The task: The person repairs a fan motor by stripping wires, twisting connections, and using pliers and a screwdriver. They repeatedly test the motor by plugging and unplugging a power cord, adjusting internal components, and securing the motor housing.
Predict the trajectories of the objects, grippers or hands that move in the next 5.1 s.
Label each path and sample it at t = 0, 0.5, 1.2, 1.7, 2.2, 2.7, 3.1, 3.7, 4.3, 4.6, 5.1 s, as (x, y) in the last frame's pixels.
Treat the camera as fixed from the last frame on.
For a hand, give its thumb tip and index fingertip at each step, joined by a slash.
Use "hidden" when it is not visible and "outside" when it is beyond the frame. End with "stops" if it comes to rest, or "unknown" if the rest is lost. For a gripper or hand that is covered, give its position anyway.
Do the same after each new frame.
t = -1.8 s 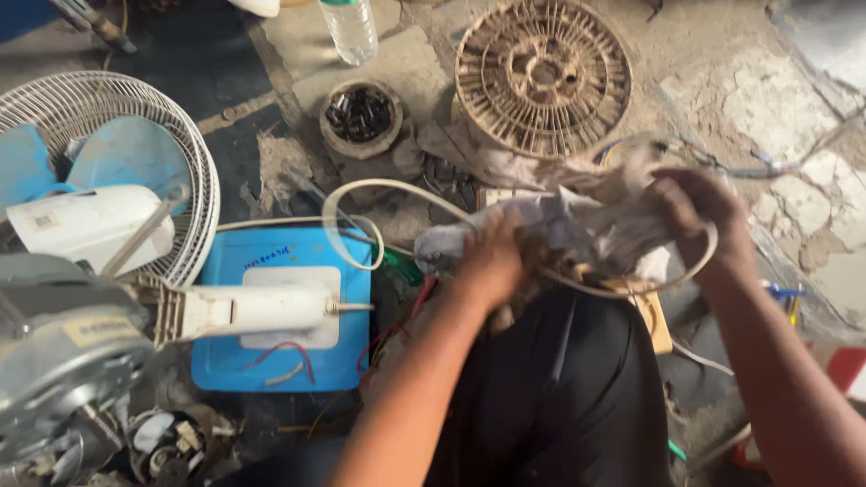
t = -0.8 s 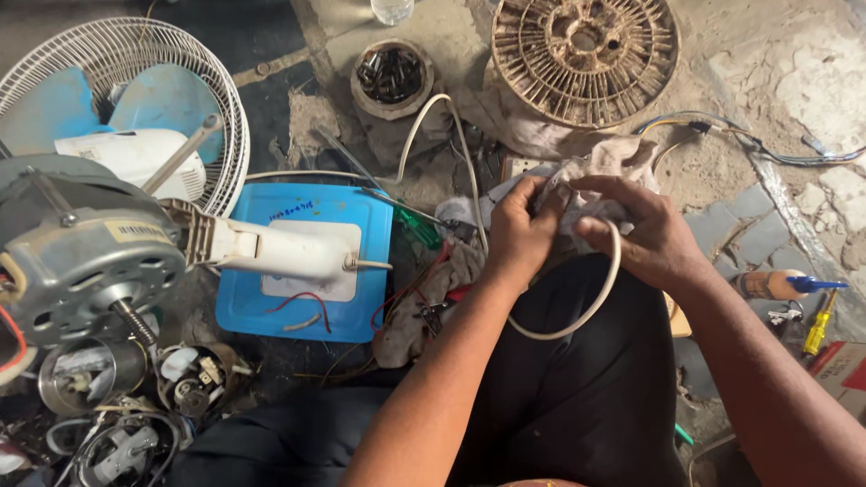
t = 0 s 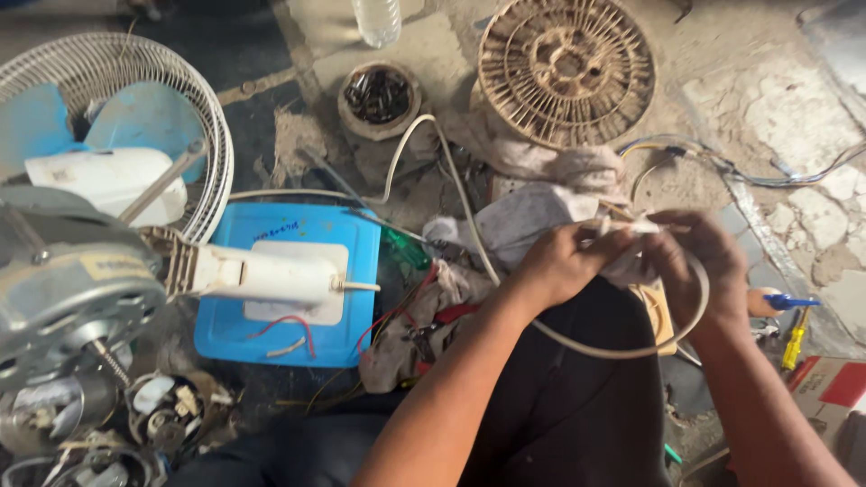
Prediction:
white power cord with plug: (582, 349) (513, 163) (590, 312) (578, 313) (436, 257) (430, 240) (525, 250) (579, 225) (545, 272) (538, 258) (527, 296)
dirty white cloth rag: (575, 223) (845, 227) hidden hidden outside outside stops
left hand: (626, 242)/(621, 236) (465, 161)/(469, 171) (643, 199)/(626, 164) (804, 216)/(767, 26) (402, 294)/(396, 271) (393, 314)/(400, 280) (521, 295)/(517, 261) (589, 295)/(571, 241) (425, 390)/(411, 360) (413, 400)/(399, 370) (260, 299)/(253, 269)
right hand: (653, 233)/(652, 216) outside (669, 186)/(652, 163) (698, 216)/(649, 223) outside (538, 220)/(528, 181) (575, 245)/(584, 186) (541, 186)/(533, 173) (519, 192)/(504, 181) (518, 200)/(496, 186) (537, 161)/(537, 120)

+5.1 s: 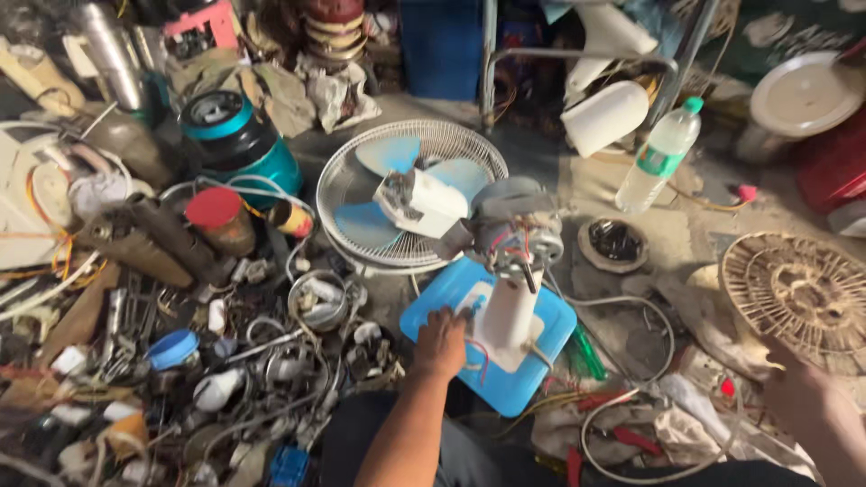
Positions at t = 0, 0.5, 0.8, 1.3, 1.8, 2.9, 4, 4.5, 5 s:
left hand: (462, 327)/(469, 304) (467, 322)/(471, 308) (461, 320)/(464, 313) (465, 321)/(463, 316) (461, 323)/(463, 313) (476, 314)/(485, 291) (475, 312)/(477, 306) (479, 312)/(484, 287) (478, 316)/(484, 288)
right hand: (747, 363)/(760, 330) (734, 384)/(740, 356) (733, 384)/(744, 361) (689, 375)/(703, 376) (545, 308)/(568, 341) stops

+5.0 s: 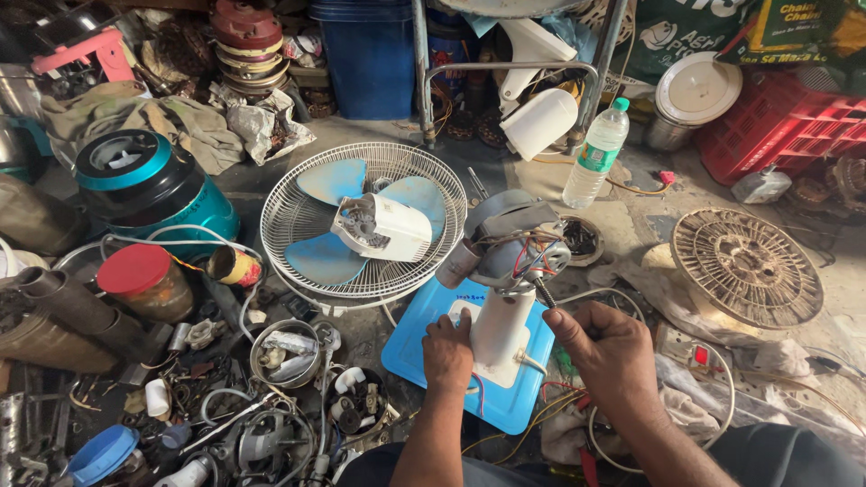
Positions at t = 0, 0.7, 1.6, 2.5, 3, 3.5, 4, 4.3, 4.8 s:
white power cord with plug: (731, 413) (731, 413) (731, 413) (731, 413) (690, 394) (682, 384) (697, 394) (688, 397) (703, 398)
table fan with blue base and exposed motor: (505, 295) (505, 295) (505, 295) (505, 295) (505, 295) (497, 294) (494, 304) (487, 319) (482, 323)
left hand: (462, 333)/(463, 304) (460, 331)/(459, 325) (458, 332)/(456, 326) (456, 338)/(453, 303) (450, 351)/(431, 315) (509, 313)/(477, 271) (522, 312)/(496, 278) (527, 322)/(500, 316) (485, 351)/(450, 324)
right hand: (551, 316)/(571, 347) (548, 315)/(574, 348) (547, 319)/(569, 348) (585, 361)/(590, 357) (663, 352)/(652, 335) (657, 342)/(656, 328) (661, 352)/(654, 329) (659, 350)/(660, 331) (641, 352)/(642, 335)

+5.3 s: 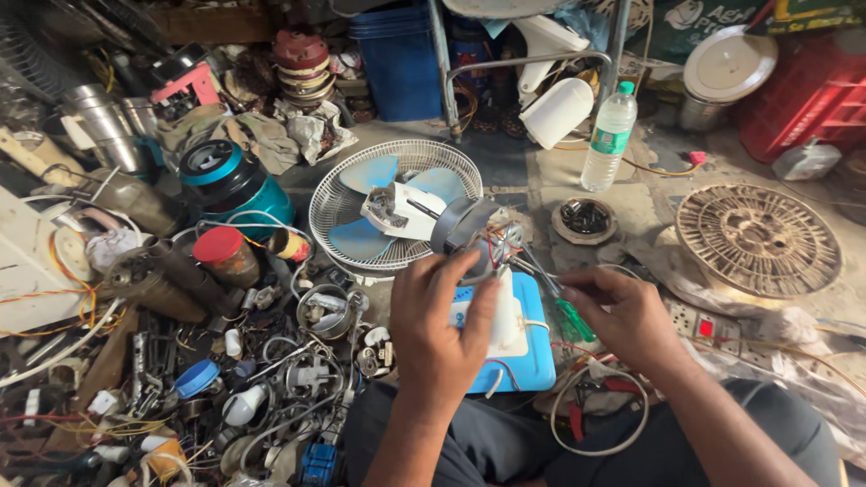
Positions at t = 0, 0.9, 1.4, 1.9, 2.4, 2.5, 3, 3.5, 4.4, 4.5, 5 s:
left hand: (492, 283)/(470, 257) (490, 249)/(491, 234) (488, 225)/(483, 233) (487, 224)/(486, 230) (484, 221)/(491, 225) (481, 221)/(490, 228) (491, 230)/(481, 229) (500, 236)/(496, 232) (488, 213)/(486, 206) (487, 217)/(486, 209) (490, 224)/(485, 221)
right hand: (571, 298)/(564, 279) (534, 242)/(533, 225) (520, 234)/(516, 219) (513, 225)/(516, 215) (531, 218)/(526, 203) (544, 222)/(528, 200) (533, 262)/(533, 233) (525, 260)/(515, 267) (511, 229)/(506, 214) (513, 225)/(503, 209) (511, 219)/(513, 208)

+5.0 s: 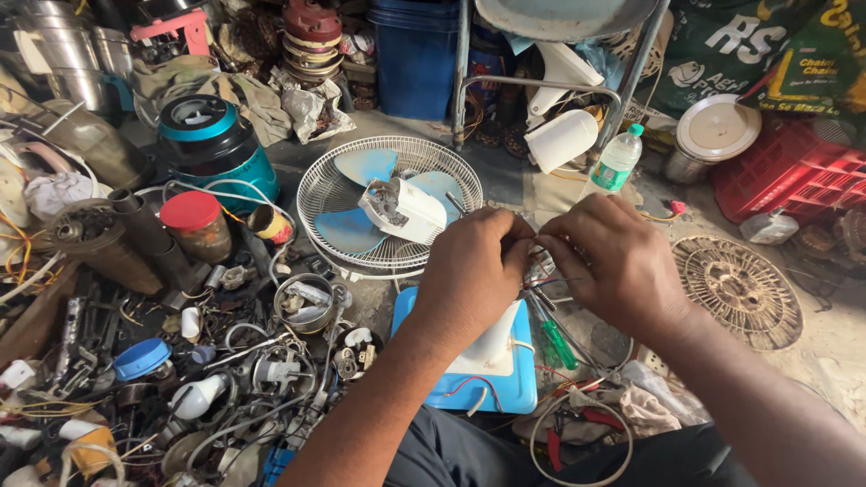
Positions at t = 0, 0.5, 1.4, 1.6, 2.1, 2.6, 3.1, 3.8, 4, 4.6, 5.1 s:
left hand: (529, 245)/(522, 241) (530, 247)/(521, 241) (521, 248)/(524, 245) (524, 254)/(523, 249) (535, 260)/(525, 258) (533, 253)/(521, 254) (534, 254)/(527, 250) stops
right hand: (550, 243)/(555, 233) (564, 244)/(554, 220) (543, 253)/(542, 247) (540, 248)/(537, 244) (530, 242)/(530, 233) (589, 233)/(569, 220) (571, 280)/(570, 268) (544, 225)/(537, 235) (538, 229)/(530, 235) (549, 251)/(548, 241) (551, 248)/(552, 250)

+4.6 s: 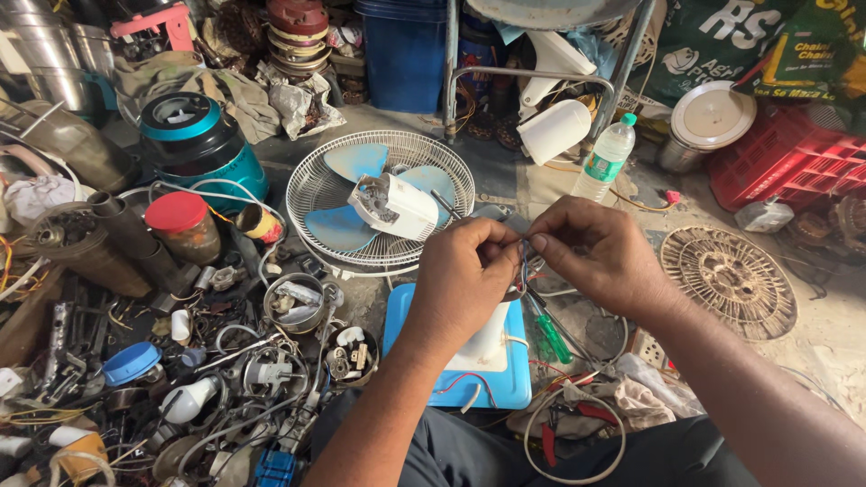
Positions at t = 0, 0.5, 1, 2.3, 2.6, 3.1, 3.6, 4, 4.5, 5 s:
table fan with blue base and exposed motor: (491, 314) (491, 314) (491, 314) (491, 314) (491, 314) (491, 314) (491, 314) (491, 314) (491, 314) (487, 292)
left hand: (521, 249)/(512, 248) (527, 250)/(518, 251) (529, 253)/(522, 248) (529, 253)/(522, 246) (528, 253)/(522, 248) (524, 252)/(520, 246) (519, 256)/(515, 254) (465, 248)/(463, 232) (391, 247)/(394, 232) (429, 221)/(460, 220)
right hand: (538, 246)/(537, 236) (540, 244)/(541, 245) (561, 246)/(537, 218) (539, 237)/(550, 254) (564, 228)/(564, 203) (547, 250)/(546, 235) (557, 254)/(538, 236) (570, 274)/(573, 257) (525, 334)/(536, 316) (529, 310)/(537, 309)

